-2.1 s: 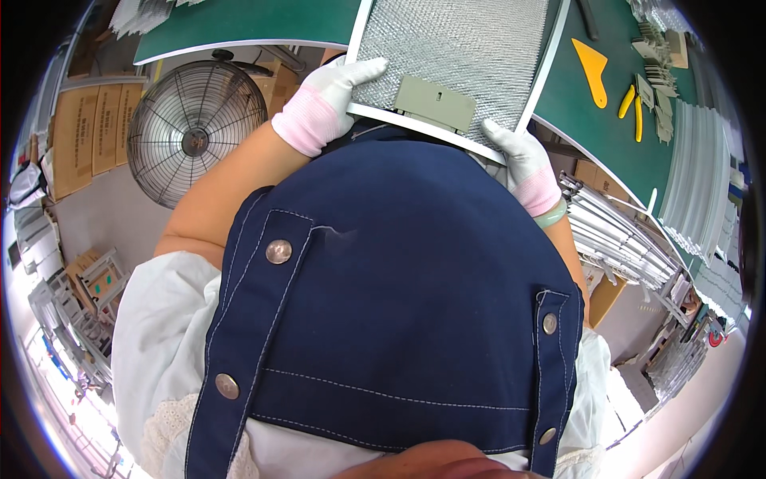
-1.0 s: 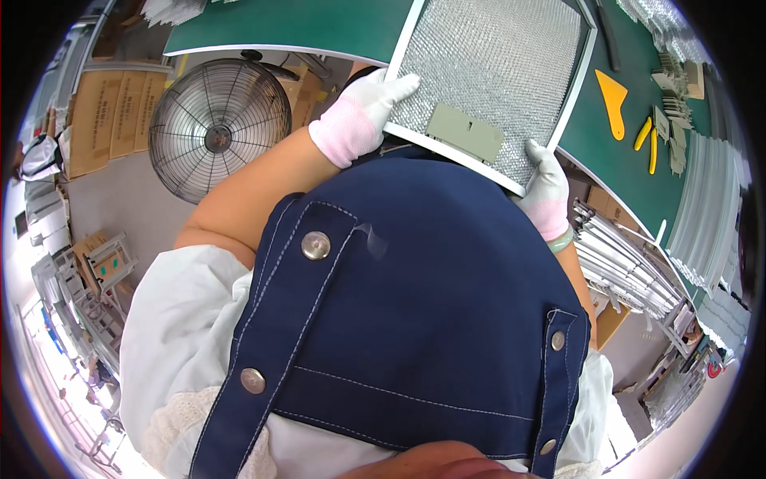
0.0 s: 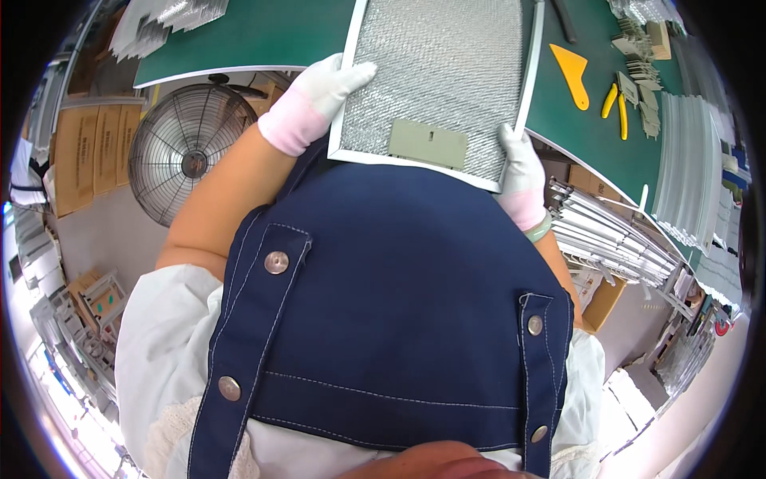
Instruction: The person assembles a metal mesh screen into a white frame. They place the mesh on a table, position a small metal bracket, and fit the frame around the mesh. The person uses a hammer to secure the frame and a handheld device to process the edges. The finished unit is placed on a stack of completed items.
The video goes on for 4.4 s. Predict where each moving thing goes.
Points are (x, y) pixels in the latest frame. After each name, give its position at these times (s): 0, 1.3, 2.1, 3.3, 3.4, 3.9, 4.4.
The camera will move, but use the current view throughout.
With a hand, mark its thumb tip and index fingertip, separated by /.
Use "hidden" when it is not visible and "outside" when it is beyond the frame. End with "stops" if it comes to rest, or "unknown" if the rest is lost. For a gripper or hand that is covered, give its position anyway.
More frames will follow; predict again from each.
metal mesh screen with white frame: (440, 74) (444, 59) (463, 42) outside outside outside (512, 92)
left hand: (376, 66)/(384, 70) (387, 99)/(400, 104) (402, 5)/(394, 15) unknown
right hand: (506, 123)/(491, 117) (515, 113)/(503, 107) (509, 143)/(505, 114) (517, 165)/(531, 119) (517, 166)/(530, 119) (552, 166)/(566, 124) (635, 197)/(618, 157)

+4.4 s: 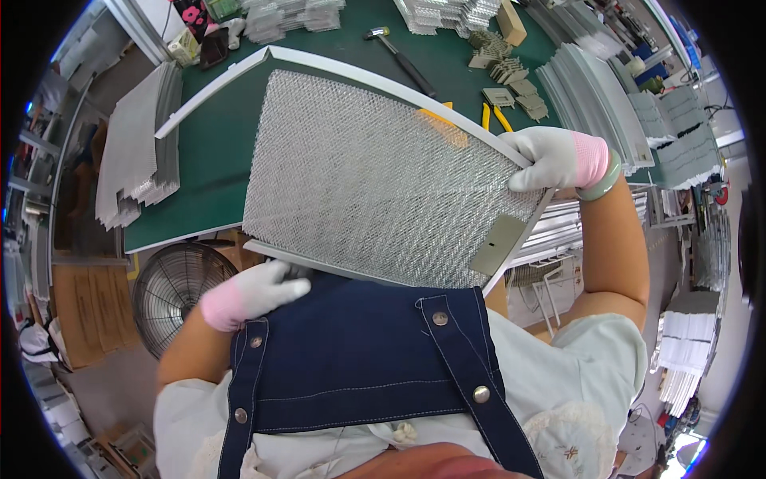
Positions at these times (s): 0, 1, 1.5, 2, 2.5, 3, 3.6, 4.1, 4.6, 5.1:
metal mesh screen with white frame: (383, 180) (358, 219) (356, 211) (343, 222) (371, 45) (304, 236) (310, 250) (292, 234) (351, 33) (422, 101)
left hand: (307, 286)/(310, 276) (345, 145)/(323, 130) (285, 134)/(275, 129) (278, 154)/(254, 106) (246, 74)/(246, 80) (337, 161)/(313, 144) (331, 163)/(314, 158) (291, 174)/(273, 175) (279, 42)/(290, 31) (321, 168)/(318, 163)
right hand: (516, 187)/(490, 168) (433, 144)/(462, 143) (435, 139)/(465, 140) (369, 125)/(394, 120) (481, 65)/(481, 54) (359, 151)/(345, 114) (352, 153)/(364, 147) (418, 190)/(408, 117) (460, 37)/(468, 3) (406, 160)/(401, 133)

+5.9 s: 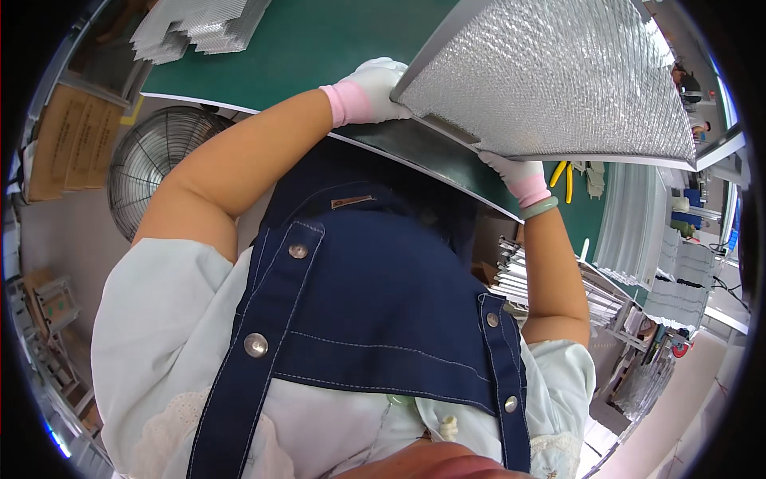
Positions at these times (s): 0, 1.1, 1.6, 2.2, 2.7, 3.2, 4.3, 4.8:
metal mesh screen with white frame: (545, 84) (558, 58) (563, 51) (510, 118) (499, 127) (509, 131) (520, 137) (523, 142)
left hand: (409, 110)/(417, 92) outside outside (546, 49)/(529, 50) (522, 44)/(515, 8) (523, 64)/(538, 31) (536, 63)/(548, 37) (543, 89)/(560, 57)
right hand: (481, 156)/(488, 136) (649, 92)/(655, 84) (646, 84)/(656, 51) (592, 116)/(597, 88) (571, 120)/(573, 99) (583, 141)/(588, 120) (584, 149)/(597, 135) (585, 161)/(599, 147)

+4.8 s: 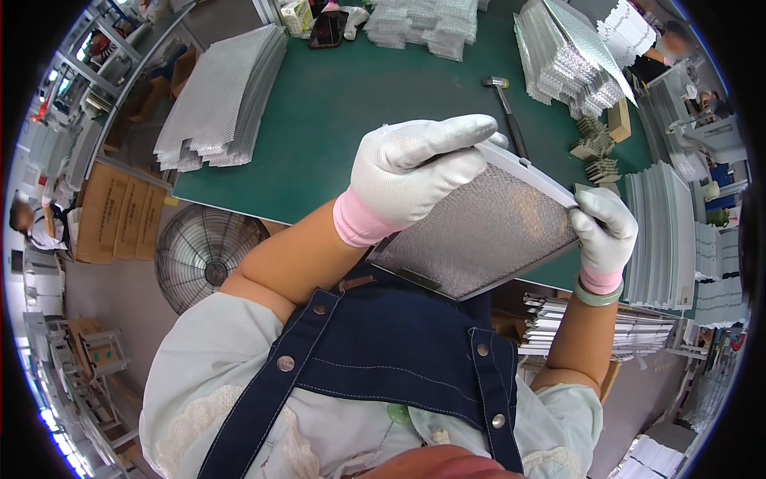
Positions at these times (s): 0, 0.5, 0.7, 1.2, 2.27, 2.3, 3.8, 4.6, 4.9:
metal mesh screen with white frame: (479, 225) (478, 226) (476, 224) (481, 226) (522, 197) (546, 195) (485, 107) (486, 124) (480, 121)
hammer with black handle: (507, 114) (507, 114) (507, 114) (507, 114) hidden hidden (508, 116) (637, 217) (646, 216)
left hand: (475, 171)/(487, 126) (471, 168)/(498, 120) (467, 164)/(471, 122) (474, 172)/(484, 132) (470, 184)/(454, 130) (502, 172)/(486, 99) (524, 206)/(522, 175) (539, 212)/(522, 173) (529, 210)/(528, 174)
right hand: (566, 216)/(578, 196) (567, 219)/(578, 199) (565, 215)/(574, 197) (569, 218)/(579, 202) (609, 200)/(615, 179) (650, 210)/(651, 182) (506, 125)/(520, 128) (650, 247)/(654, 204) (648, 247)/(654, 204)

